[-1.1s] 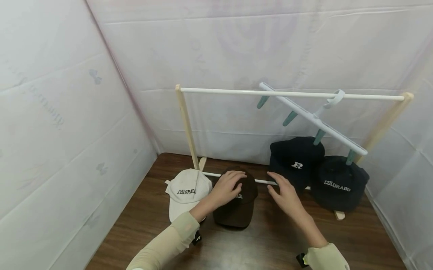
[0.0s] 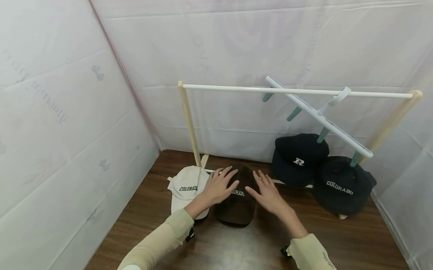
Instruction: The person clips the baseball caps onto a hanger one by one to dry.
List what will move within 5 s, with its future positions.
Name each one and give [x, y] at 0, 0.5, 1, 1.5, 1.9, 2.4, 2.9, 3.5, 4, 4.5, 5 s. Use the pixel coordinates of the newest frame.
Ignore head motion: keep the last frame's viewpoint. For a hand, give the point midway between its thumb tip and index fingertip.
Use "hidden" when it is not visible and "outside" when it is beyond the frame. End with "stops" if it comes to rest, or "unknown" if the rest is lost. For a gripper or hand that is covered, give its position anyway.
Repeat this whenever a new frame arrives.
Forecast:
left hand: [233, 176] [231, 172] [230, 162] [229, 159] [229, 160] [228, 163] [228, 165] [229, 169] [229, 173] stops

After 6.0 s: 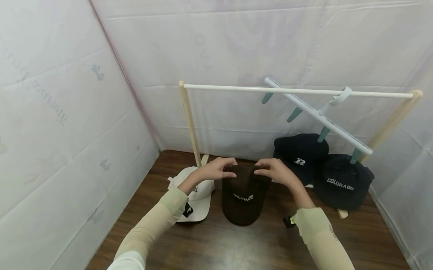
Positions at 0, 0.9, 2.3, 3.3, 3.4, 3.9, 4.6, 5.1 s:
brown Colorado cap: [244, 195] [245, 193] [245, 184] [252, 180] [253, 178] [255, 177] [258, 178] [259, 179]
left hand: [231, 175] [236, 172] [237, 168] [243, 162] [244, 161] [245, 157] [251, 156] [254, 156]
right hand: [249, 172] [249, 169] [248, 167] [257, 159] [258, 158] [262, 156] [265, 156] [268, 156]

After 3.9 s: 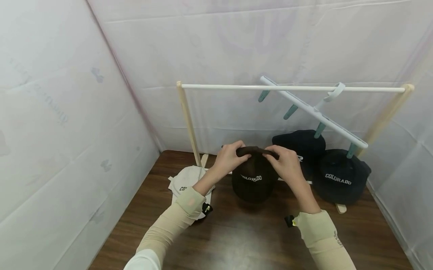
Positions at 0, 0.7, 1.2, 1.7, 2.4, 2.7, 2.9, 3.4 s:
brown Colorado cap: [254, 175] [257, 175] [258, 176] [261, 175] [263, 170] [264, 169] [264, 170] hidden
left hand: [243, 155] [249, 153] [252, 154] [256, 150] [259, 142] stops
right hand: [260, 154] [262, 153] [265, 153] [268, 150] [270, 144] stops

